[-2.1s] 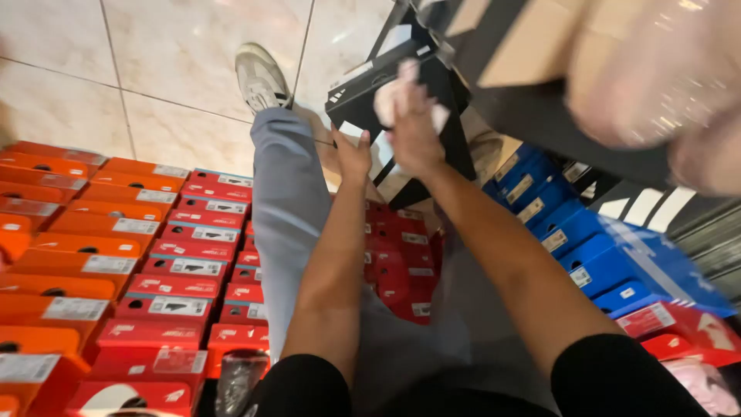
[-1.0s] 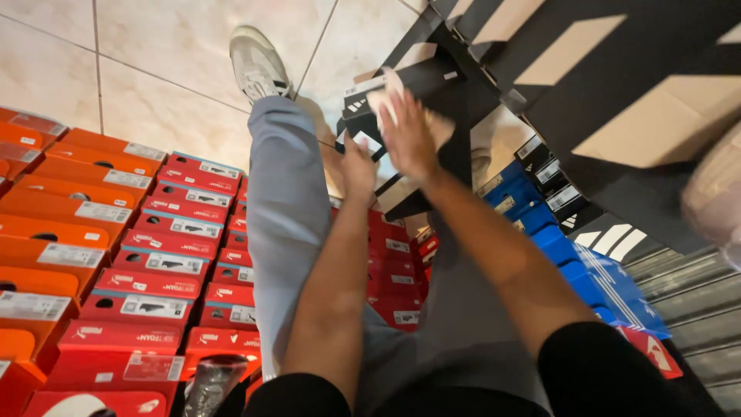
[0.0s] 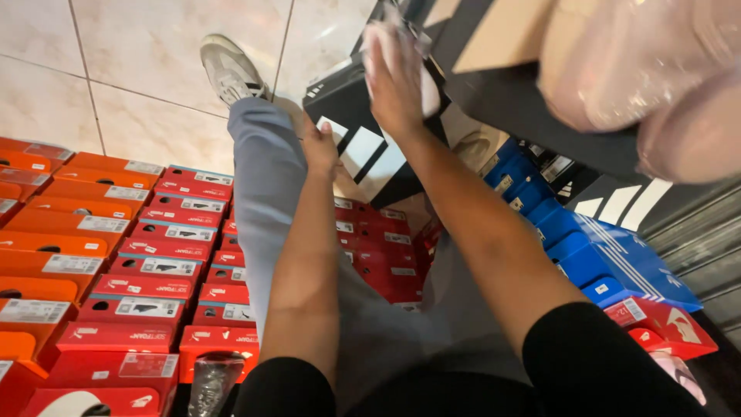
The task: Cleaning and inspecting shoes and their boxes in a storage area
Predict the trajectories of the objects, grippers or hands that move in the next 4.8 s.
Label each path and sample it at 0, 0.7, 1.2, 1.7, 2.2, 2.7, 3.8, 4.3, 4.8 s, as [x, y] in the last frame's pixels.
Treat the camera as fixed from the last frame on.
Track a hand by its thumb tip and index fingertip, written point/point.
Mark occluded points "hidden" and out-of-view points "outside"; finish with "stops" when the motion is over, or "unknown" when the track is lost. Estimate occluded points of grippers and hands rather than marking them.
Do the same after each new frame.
pale cleaning cloth: [396, 64] [416, 80] [433, 176] [439, 130] [414, 84] [462, 121] [464, 134] [415, 175] [435, 175]
black Adidas shoebox: [373, 130] [384, 120] [381, 128] [382, 119] [394, 108] [394, 111] [389, 111] [401, 110] [424, 110]
left hand: [324, 127]/[312, 109] [328, 132]/[313, 116] [328, 121]/[305, 109] [324, 135]/[297, 135] [369, 125]/[312, 94] [368, 123]/[314, 89] [365, 104]/[346, 82] [369, 109]/[350, 89] [374, 114]/[349, 94]
right hand: [375, 76]/[376, 40] [425, 39]/[419, 28] [464, 164]/[469, 162] [418, 151]/[435, 138] [406, 142]/[408, 144] [491, 92]/[493, 79] [488, 120]/[478, 110] [442, 157]/[430, 153] [456, 154]/[445, 148]

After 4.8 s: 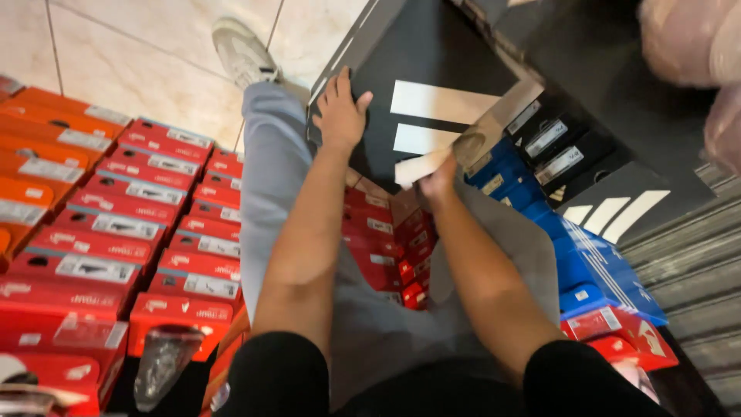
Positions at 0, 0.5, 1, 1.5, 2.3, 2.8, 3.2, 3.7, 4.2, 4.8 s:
pale cleaning cloth: [421, 168] [331, 77] [300, 49] [298, 53] [351, 59] [505, 213] [461, 168] [453, 177] [454, 240] [427, 407]
black Adidas shoebox: [419, 98] [391, 105] [348, 67] [351, 46] [353, 46] [406, 123] [421, 98] [400, 117] [407, 155] outside
left hand: [367, 96]/[343, 71] [291, 137]/[260, 89] [233, 92]/[222, 53] [228, 85]/[216, 46] [235, 81]/[227, 41] [382, 178]/[387, 173] [376, 110]/[344, 82] [340, 101]/[329, 81] [328, 230]/[298, 128] outside
right hand: [445, 149]/[435, 142] [301, 147]/[302, 102] [283, 111]/[272, 75] [291, 109]/[281, 82] [359, 50]/[343, 69] [475, 192]/[472, 177] [456, 129]/[469, 111] [431, 143]/[442, 142] [435, 211]/[455, 211] [459, 401]/[466, 368]

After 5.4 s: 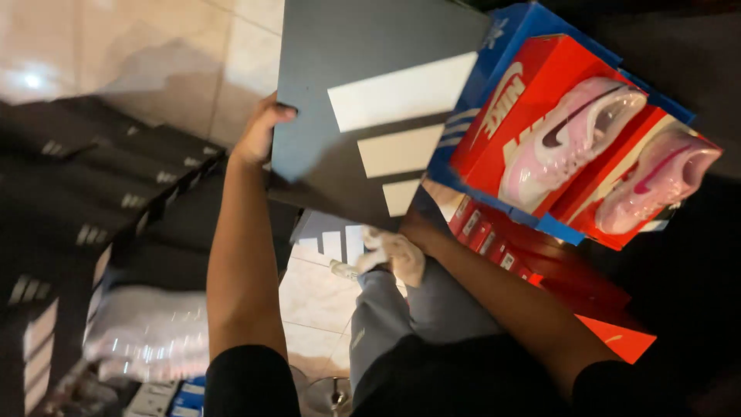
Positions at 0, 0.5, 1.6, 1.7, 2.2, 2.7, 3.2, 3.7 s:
pale cleaning cloth: [394, 253] [365, 186] [390, 294] [382, 314] [399, 333] [352, 250] [347, 235] [382, 238]
black Adidas shoebox: [370, 110] [390, 75] hidden hidden hidden hidden hidden hidden
black Adidas shoebox: [330, 235] [330, 235] [330, 235] [330, 235] [330, 235] [330, 235] [342, 238] [360, 249]
left hand: [288, 120]/[296, 93] [338, 60]/[340, 38] [285, 400]/[287, 390] [275, 416]/[279, 407] [308, 348]/[309, 339] [323, 247]/[316, 232] [327, 234]/[321, 222] [343, 242]/[333, 228]
right hand: [378, 226]/[391, 212] [387, 156]/[350, 169] [404, 269]/[398, 268] [387, 285]/[384, 285] [417, 312]/[411, 307] [348, 252]/[363, 246] [335, 250]/[336, 235] [377, 231]/[385, 225]

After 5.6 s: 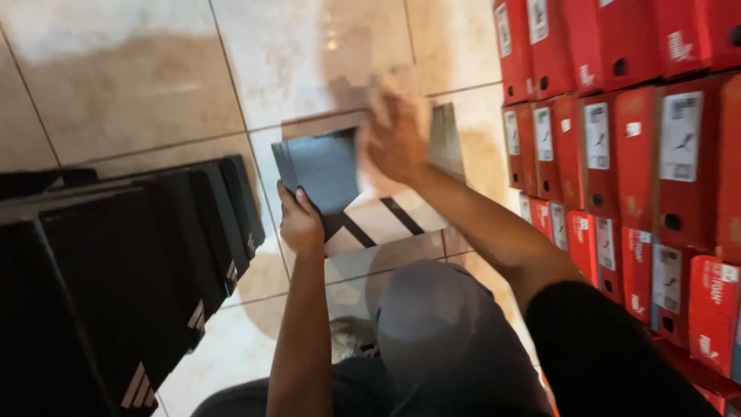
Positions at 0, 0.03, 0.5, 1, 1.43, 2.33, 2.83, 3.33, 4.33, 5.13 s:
pale cleaning cloth: [384, 133] [368, 148] [426, 151] [438, 172] [444, 198] [397, 217] [427, 116] [448, 177] [471, 188] [499, 123]
black Adidas shoebox: [370, 180] [370, 181] [359, 183] [357, 174] [362, 181] [395, 119] [378, 118] [388, 112] [395, 110] [397, 115]
left hand: [301, 192]/[280, 182] [299, 192]/[280, 182] [294, 192]/[278, 181] [292, 192]/[276, 181] [291, 194]/[274, 183] [334, 144]/[312, 145] [347, 171]/[324, 167] [391, 184]/[365, 184] [321, 150]/[301, 147] [364, 184]/[327, 166]
right hand: [367, 154]/[365, 116] [352, 158]/[348, 118] [398, 167]/[402, 131] [421, 181]/[427, 144] [446, 187]/[466, 170] [403, 204]/[426, 188] [426, 93]/[434, 86] [428, 174]/[432, 182] [490, 172]/[480, 168] [500, 100]/[501, 90]

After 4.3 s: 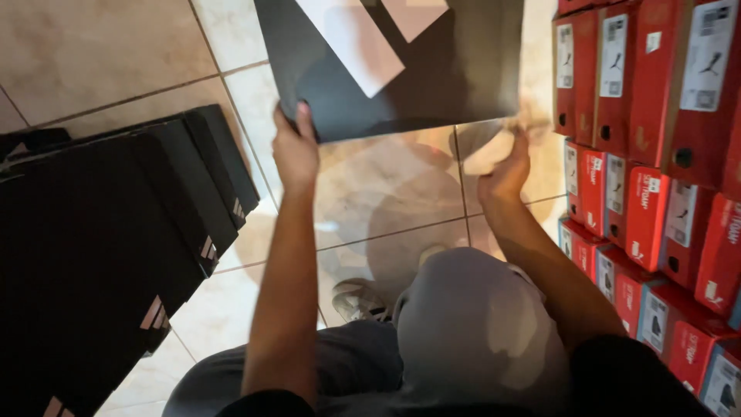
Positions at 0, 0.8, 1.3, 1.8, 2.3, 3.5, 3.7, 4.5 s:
pale cleaning cloth: [500, 145] [546, 55] [532, 142] [490, 164] [284, 175] [312, 89] [232, 22] [524, 213]
black Adidas shoebox: [394, 49] [395, 59] [397, 75] [418, 121] [344, 110] [337, 98] [329, 93] [414, 70]
left hand: [307, 106]/[284, 102] [361, 149]/[315, 126] [283, 52]/outside [371, 29]/outside [271, 267]/[211, 170] [237, 228]/[166, 149] [249, 229]/[166, 153] [384, 119]/[332, 92]
right hand: [527, 125]/[515, 117] [552, 20]/[554, 3] [540, 145]/[529, 153] [494, 133]/[483, 118] [305, 220]/[268, 228] [335, 138]/[301, 107] [226, 93]/[199, 47] [528, 167]/[535, 178]

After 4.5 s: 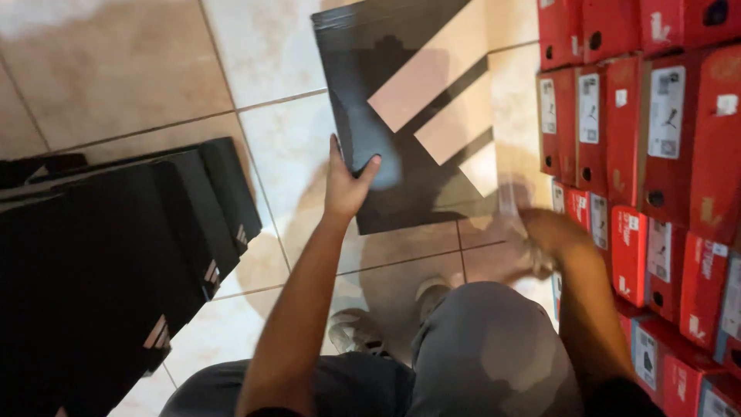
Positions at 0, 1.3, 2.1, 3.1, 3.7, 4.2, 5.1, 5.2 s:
black Adidas shoebox: [411, 116] outside hidden hidden hidden hidden hidden hidden
left hand: [384, 158]/[337, 132] outside unknown
right hand: [517, 205]/[525, 216] outside unknown

